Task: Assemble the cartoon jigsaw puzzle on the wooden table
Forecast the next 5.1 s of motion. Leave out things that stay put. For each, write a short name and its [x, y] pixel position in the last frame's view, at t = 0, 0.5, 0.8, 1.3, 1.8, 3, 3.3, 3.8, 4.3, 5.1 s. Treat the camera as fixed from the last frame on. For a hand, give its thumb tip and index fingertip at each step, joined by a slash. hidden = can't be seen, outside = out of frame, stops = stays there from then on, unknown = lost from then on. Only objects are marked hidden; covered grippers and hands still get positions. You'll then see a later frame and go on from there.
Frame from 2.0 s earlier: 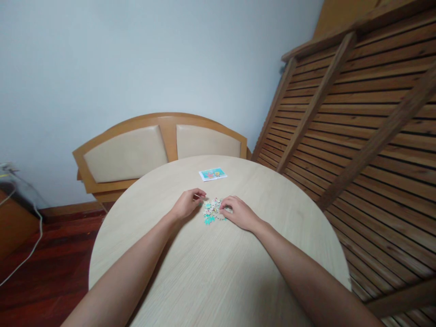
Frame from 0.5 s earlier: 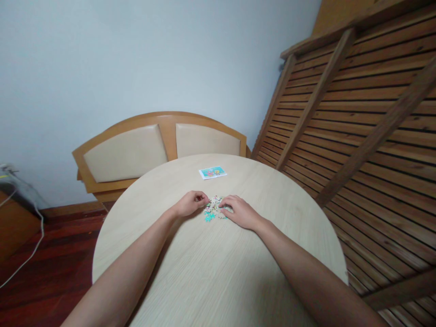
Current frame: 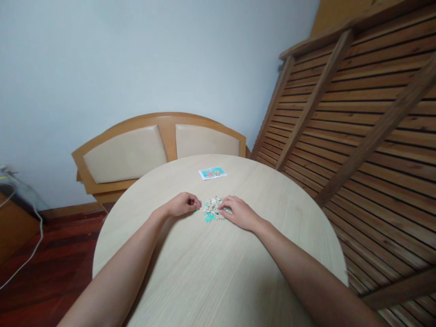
left hand: [201, 208]/[200, 210] [211, 205]/[214, 207] [206, 201]/[207, 202] [201, 198]/[203, 198] [212, 202]/[214, 200] [193, 193]/[194, 196] [194, 194]/[195, 196] [213, 201]/[214, 200] [215, 205]/[217, 205] [215, 205]/[216, 204]
right hand: [220, 212]/[218, 211] [224, 205]/[224, 205] [236, 200]/[236, 202] [239, 204]/[239, 205] [231, 207]/[230, 207] [237, 215]/[232, 216] [232, 210]/[228, 208] [230, 211]/[228, 209] [233, 207]/[230, 205] [239, 213]/[236, 212]

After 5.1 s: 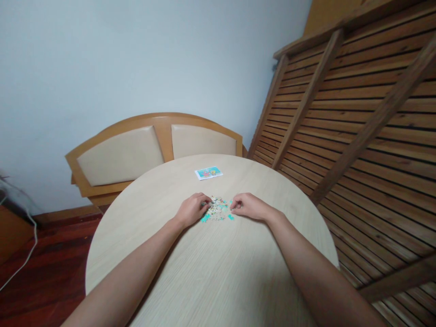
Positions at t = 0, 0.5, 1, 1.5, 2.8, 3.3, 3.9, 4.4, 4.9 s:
left hand: [210, 204]/[212, 203] [205, 199]/[207, 200] [196, 199]/[198, 199] [200, 197]/[202, 198] [206, 202]/[208, 202] [200, 197]/[203, 196] [190, 193]/[193, 192] [200, 194]/[200, 194] [212, 204]/[214, 204]
right hand: [234, 211]/[231, 211] [233, 212]/[231, 211] [233, 212]/[232, 212] [234, 212]/[231, 213] [222, 207]/[218, 203] [226, 203]/[224, 197] [220, 208]/[215, 199] [216, 208]/[211, 199] [217, 206]/[212, 199]

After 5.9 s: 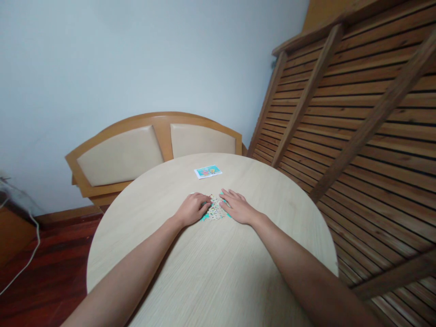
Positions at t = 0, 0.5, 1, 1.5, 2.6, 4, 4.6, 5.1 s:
left hand: [212, 204]/[214, 204] [211, 204]/[213, 205] [211, 204]/[214, 205] [210, 205]/[214, 205] [209, 205]/[213, 205] [209, 206]/[212, 206] [203, 204]/[206, 202] [202, 201]/[204, 202]
right hand: [220, 203]/[218, 196] [221, 202]/[215, 196] [217, 206]/[211, 201] [218, 206]/[212, 199] [227, 200]/[228, 193] [225, 200]/[224, 201] [215, 204]/[210, 201] [214, 205]/[209, 201]

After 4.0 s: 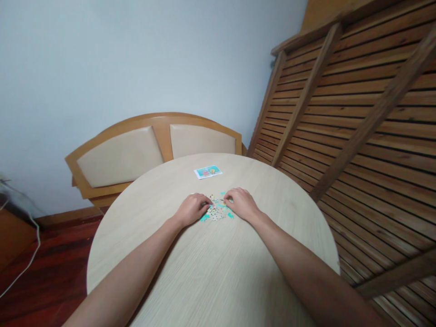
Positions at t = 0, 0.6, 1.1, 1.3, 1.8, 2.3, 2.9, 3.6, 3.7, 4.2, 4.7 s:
left hand: [210, 206]/[212, 206] [203, 204]/[207, 202] [203, 201]/[205, 202] [201, 198]/[204, 200] [199, 195]/[201, 195] [204, 195]/[206, 195] [200, 202]/[202, 202] [199, 205]/[200, 205] [199, 205]/[200, 204] [201, 205]/[202, 207] [200, 212]/[203, 212]
right hand: [226, 200]/[225, 201] [215, 204]/[211, 201] [215, 205]/[210, 202] [215, 205]/[211, 201] [219, 202]/[216, 197] [220, 200]/[217, 196] [221, 202]/[218, 197] [219, 202]/[215, 197] [217, 202]/[214, 198] [219, 209]/[217, 208] [220, 209]/[220, 208]

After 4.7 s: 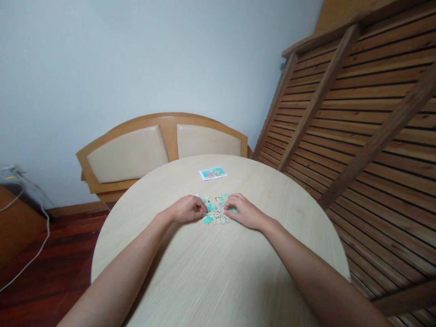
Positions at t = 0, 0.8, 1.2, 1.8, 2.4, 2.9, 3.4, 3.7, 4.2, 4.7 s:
pink and blue jigsaw piece: hidden hidden hidden hidden [228, 222] [230, 226] [229, 232] stops
left hand: [204, 214]/[207, 215] [207, 220]/[209, 221] [208, 219]/[209, 223] [208, 218]/[210, 216] [209, 216]/[209, 218] [205, 220]/[204, 221] [206, 214]/[209, 214] [210, 218]/[209, 220] [214, 232]/[212, 231] [218, 227]/[218, 225]
right hand: [224, 212]/[224, 212] [239, 207]/[239, 209] [247, 214]/[246, 217] [234, 215]/[233, 215] [231, 224]/[228, 219] [231, 230]/[229, 228] [229, 238]/[228, 235] [227, 224]/[226, 224] [228, 215]/[225, 212] [237, 225]/[235, 225]

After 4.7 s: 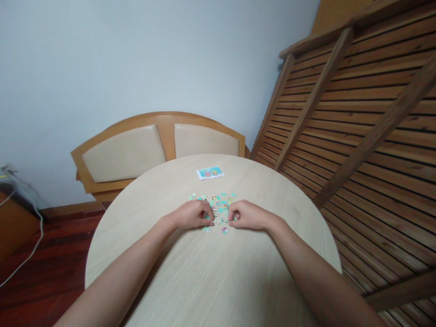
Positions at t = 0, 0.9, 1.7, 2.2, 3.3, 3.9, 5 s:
left hand: [213, 226]/[213, 224] [210, 220]/[214, 216] [209, 218]/[211, 218] [210, 215]/[211, 217] [207, 218]/[208, 216] [205, 212]/[203, 215] [188, 203]/[189, 205]
right hand: [232, 224]/[229, 224] [231, 218]/[229, 218] [218, 223]/[218, 223] [219, 232]/[216, 232] [219, 218]/[212, 208] [244, 205]/[236, 187] [221, 215]/[217, 212]

